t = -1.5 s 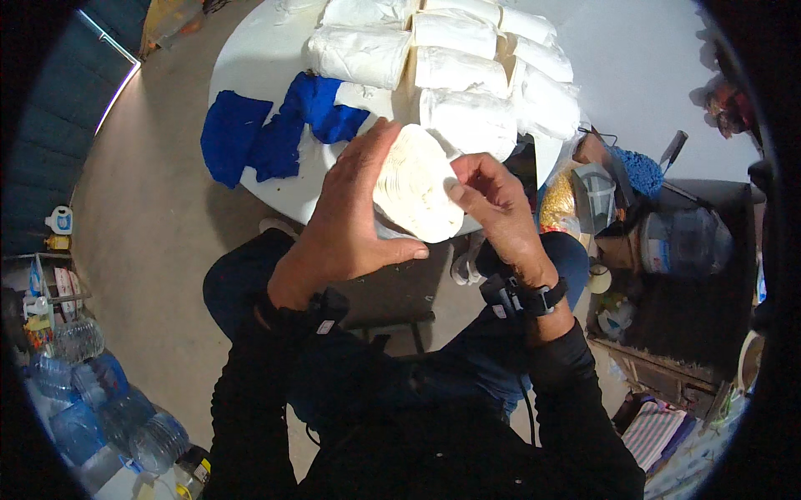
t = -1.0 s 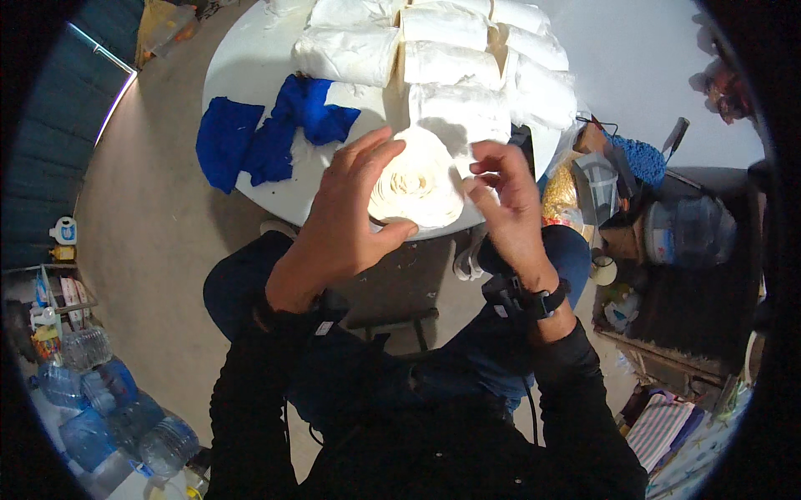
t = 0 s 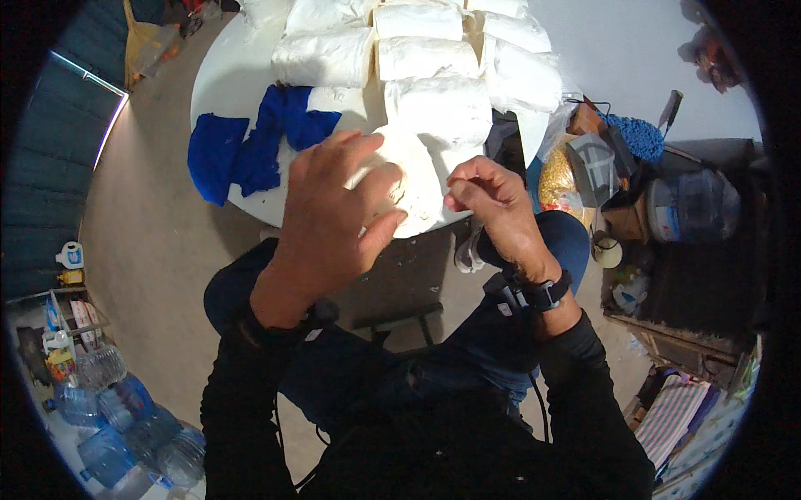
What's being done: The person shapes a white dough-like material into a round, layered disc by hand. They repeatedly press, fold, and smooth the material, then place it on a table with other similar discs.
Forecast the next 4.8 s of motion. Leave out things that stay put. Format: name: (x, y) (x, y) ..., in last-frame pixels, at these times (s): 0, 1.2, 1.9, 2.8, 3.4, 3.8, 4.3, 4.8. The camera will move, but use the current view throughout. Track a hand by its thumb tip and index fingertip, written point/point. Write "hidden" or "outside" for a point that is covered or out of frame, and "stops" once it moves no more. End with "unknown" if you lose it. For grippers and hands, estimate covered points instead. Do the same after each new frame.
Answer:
white layered paper roll in clear wrap: (400, 184) (386, 186) (389, 182) (394, 186) (395, 185) (398, 207) (395, 193) (398, 192)
left hand: (399, 226)/(398, 197) (355, 245)/(339, 197) (351, 228)/(337, 174) (336, 186)/(331, 147) (366, 165)/(369, 153) (382, 184)/(394, 168) (341, 158)/(349, 157) (355, 158)/(357, 166)
right hand: (447, 193)/(448, 191) (399, 180)/(398, 128) (409, 176)/(403, 139) (409, 180)/(395, 144) (411, 185)/(418, 145) (404, 191)/(414, 153) (436, 152)/(431, 152) (437, 145)/(436, 150)

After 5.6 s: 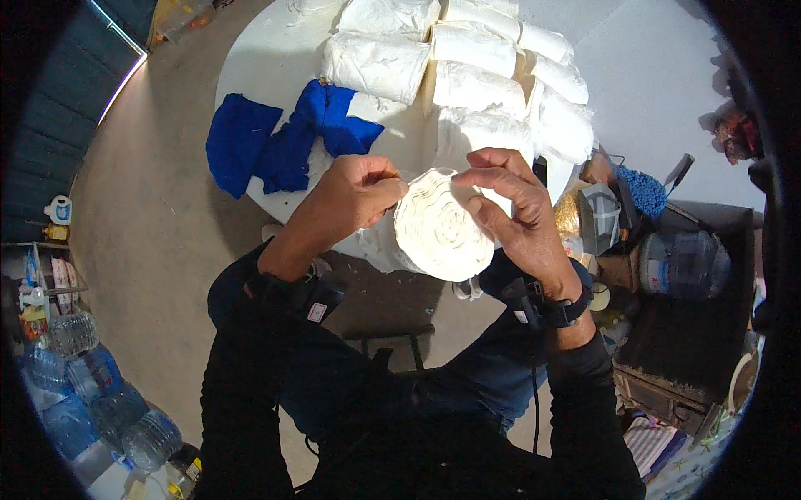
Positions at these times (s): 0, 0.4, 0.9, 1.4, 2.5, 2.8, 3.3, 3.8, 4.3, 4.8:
left hand: (402, 187)/(402, 197) (400, 191)/(397, 200) (395, 190)/(393, 199) (404, 188)/(401, 195) (398, 185)/(393, 196) (415, 178)/(407, 182) (420, 174)/(417, 168) (443, 241)/(467, 226) (431, 237)/(459, 233) (432, 241)/(466, 233)
right hand: (472, 205)/(459, 180) (439, 221)/(425, 196) (437, 223)/(426, 204) (440, 218)/(425, 193) (456, 216)/(445, 192) (481, 210)/(473, 184) (497, 216)/(491, 202) (477, 237)/(475, 219) (483, 227)/(484, 218) (480, 227)/(477, 228)

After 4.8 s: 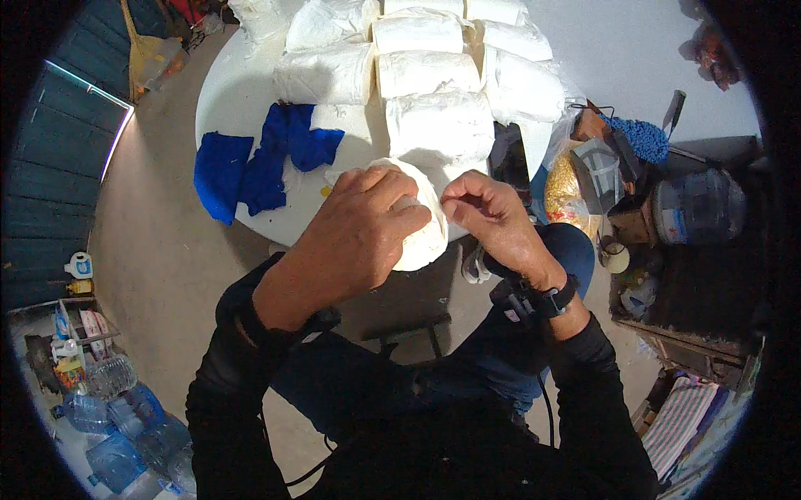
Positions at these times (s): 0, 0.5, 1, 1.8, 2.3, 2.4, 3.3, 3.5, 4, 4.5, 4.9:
left hand: (391, 231)/(424, 216) (393, 228)/(428, 210) (399, 226)/(420, 209) (400, 227)/(428, 211) (400, 227)/(428, 210) (405, 229)/(431, 213) (388, 229)/(403, 214) (367, 236)/(382, 220) (385, 264)/(359, 180) (392, 259)/(367, 184) (391, 259)/(356, 180)
right hand: (445, 208)/(444, 209) (449, 210)/(445, 206) (440, 232)/(436, 223) (445, 226)/(444, 222) (448, 229)/(448, 223) (449, 230)/(450, 225) (451, 227)/(453, 226) (453, 225)/(455, 224) (456, 243)/(431, 229) (430, 230)/(398, 216) (446, 206)/(419, 182)

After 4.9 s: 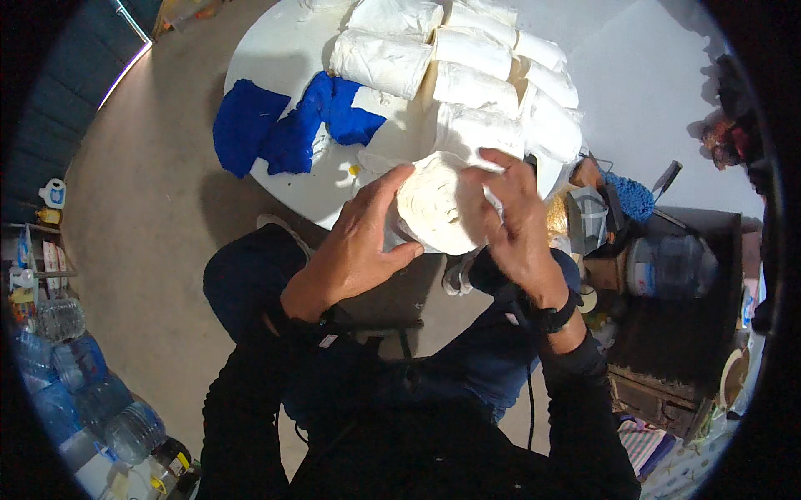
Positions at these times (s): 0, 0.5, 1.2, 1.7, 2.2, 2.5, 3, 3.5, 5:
white layered paper roll in clear wrap: (439, 204) (438, 204) (442, 201) (437, 202) (428, 209) (428, 181) (417, 185) (415, 185) (392, 183)
left hand: (414, 247)/(405, 164) (426, 252)/(398, 165) (421, 251)/(401, 167) (403, 150)/(404, 143) (367, 194)/(381, 206) (402, 205)/(370, 137) (378, 215)/(368, 158) (380, 175)/(384, 140) (342, 179)/(352, 151)
right hand: (481, 208)/(465, 181) (453, 186)/(453, 161) (462, 196)/(464, 164) (484, 198)/(478, 187) (469, 191)/(443, 190) (470, 190)/(470, 141) (452, 206)/(448, 161) (464, 188)/(461, 173) (476, 179)/(459, 148)

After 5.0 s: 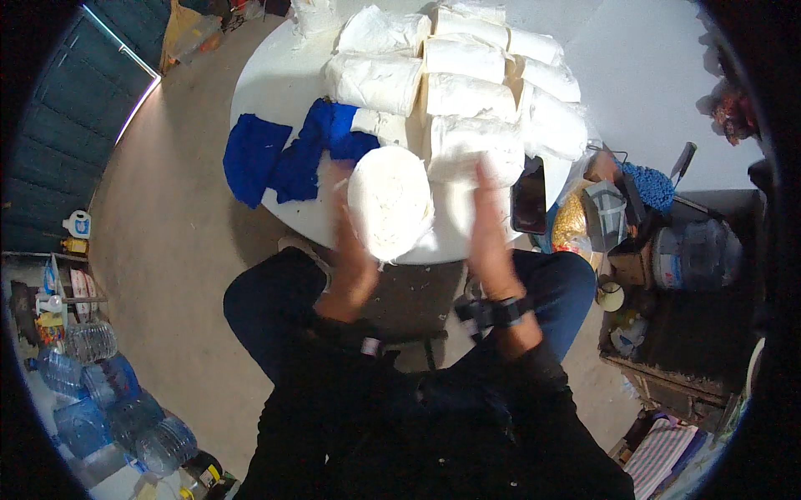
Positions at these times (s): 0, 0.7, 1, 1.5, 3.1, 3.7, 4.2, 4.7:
white layered paper roll in clear wrap: (390, 204) (400, 200) (393, 204) (388, 217) (407, 217) (421, 222) (416, 219) (416, 209)
left hand: (341, 205)/(354, 174) (356, 205)/(338, 160) (331, 206)/(326, 171) (317, 202)/(334, 162) (350, 181)/(374, 141) (367, 185)/(376, 154) (338, 184)/(357, 140) (357, 182)/(402, 163)
right hand: (469, 192)/(456, 160) (476, 179)/(457, 152) (448, 191)/(433, 156) (422, 199)/(408, 161) (435, 233)/(446, 166) (458, 222)/(455, 172) (453, 180)/(443, 143) (426, 251)/(462, 176)

